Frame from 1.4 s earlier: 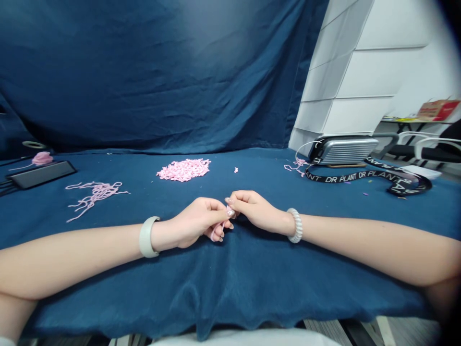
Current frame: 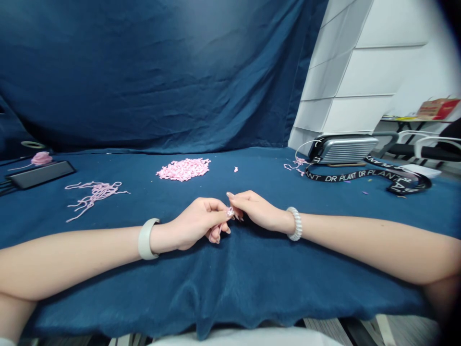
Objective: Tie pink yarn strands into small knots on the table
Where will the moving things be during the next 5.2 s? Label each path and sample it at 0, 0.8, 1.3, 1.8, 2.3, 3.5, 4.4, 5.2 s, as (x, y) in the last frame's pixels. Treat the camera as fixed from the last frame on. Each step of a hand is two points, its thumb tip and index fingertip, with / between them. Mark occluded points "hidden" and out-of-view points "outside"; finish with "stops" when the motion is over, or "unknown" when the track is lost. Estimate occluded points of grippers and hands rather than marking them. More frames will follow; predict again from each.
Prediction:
pink yarn strand: (230, 210) (230, 210) (230, 210) (232, 207) (232, 203) (235, 203) hidden (227, 197)
left hand: (235, 210)/(230, 221) (236, 217)/(233, 227) (237, 211)/(234, 220) (238, 212)/(229, 220) (235, 206)/(232, 215) (229, 216)/(234, 219) (226, 222)/(237, 217) (230, 197)/(227, 199)
right hand: (227, 194)/(240, 218) (221, 215)/(237, 227) (226, 199)/(234, 214) (230, 195)/(238, 209) (234, 189)/(242, 204) (236, 182)/(243, 199) (226, 196)/(237, 209) (229, 193)/(236, 203)

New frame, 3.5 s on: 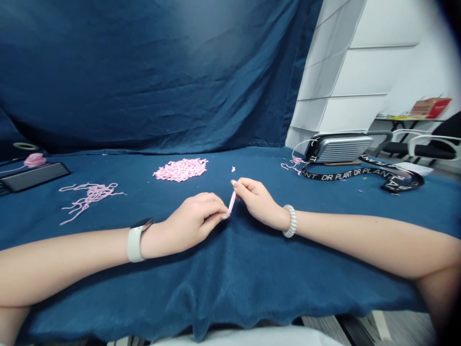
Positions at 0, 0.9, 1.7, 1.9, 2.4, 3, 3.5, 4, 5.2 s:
pink yarn strand: (232, 203) hidden (224, 197) (222, 193) (224, 202) (225, 207) hidden hidden (226, 209)
left hand: (225, 215)/(231, 218) (222, 222)/(234, 217) (226, 196)/(224, 199) (224, 194)/(221, 195) (230, 203)/(227, 211) (232, 210)/(228, 216) (236, 226)/(226, 226) (237, 219)/(226, 222) (229, 205)/(224, 210)
right hand: (232, 182)/(240, 198) (222, 196)/(234, 209) (226, 192)/(233, 203) (225, 194)/(233, 205) (227, 195)/(232, 206) (228, 202)/(231, 209) (222, 215)/(226, 219) (224, 198)/(231, 209) (224, 202)/(228, 211)

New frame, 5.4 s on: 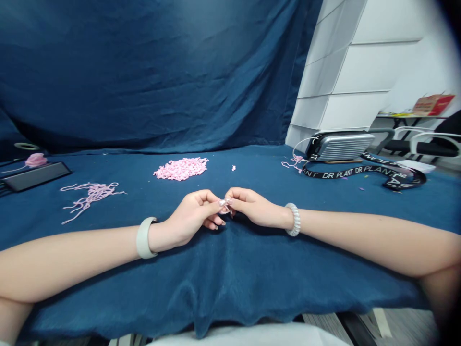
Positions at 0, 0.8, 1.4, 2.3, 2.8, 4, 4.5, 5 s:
pink yarn strand: (225, 207) (223, 203) (224, 206) (225, 207) (226, 209) hidden hidden (227, 196)
left hand: (228, 202)/(221, 208) (226, 200)/(221, 205) (227, 203)/(221, 209) (229, 203)/(223, 210) (229, 205)/(225, 211) (213, 188)/(220, 192) (216, 193)/(220, 196) (229, 198)/(227, 194)
right hand: (224, 201)/(228, 209) (229, 206)/(229, 209) (230, 204)/(231, 205) (225, 210)/(226, 206) (228, 211)/(228, 208) (230, 209)/(237, 212) (231, 202)/(236, 204) (231, 196)/(226, 199)

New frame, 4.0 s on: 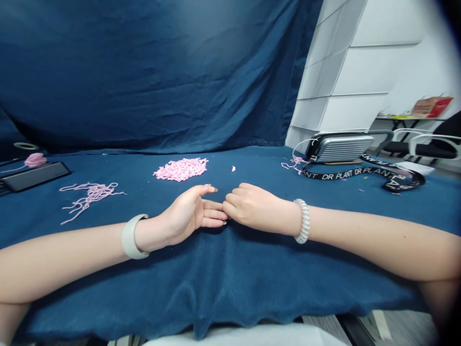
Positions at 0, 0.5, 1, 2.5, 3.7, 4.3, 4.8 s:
left hand: (212, 188)/(219, 192) (215, 193)/(220, 196) (229, 198)/(226, 194) (225, 196)/(223, 201) (225, 196)/(221, 200) (226, 197)/(222, 201) (227, 198)/(223, 203)
right hand: (230, 209)/(237, 212) (230, 202)/(235, 204) (230, 196)/(226, 199) (228, 199)/(225, 201) (230, 196)/(230, 198) (229, 194)/(227, 197) (223, 200)/(219, 201)

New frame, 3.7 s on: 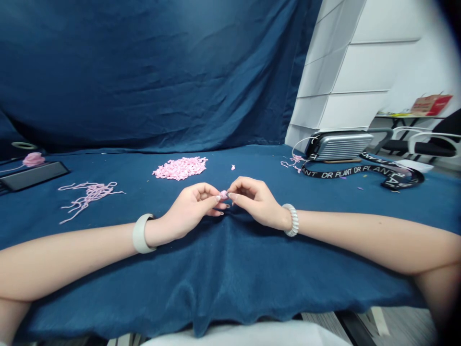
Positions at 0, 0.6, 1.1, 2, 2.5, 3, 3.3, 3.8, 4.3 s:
right hand: (229, 195)/(230, 197) (229, 193)/(226, 196) (223, 199)/(219, 200) (224, 194)/(223, 200) (228, 185)/(235, 198) (226, 191)/(231, 201) (227, 185)/(232, 202) (225, 190)/(232, 202) (226, 192)/(231, 202)

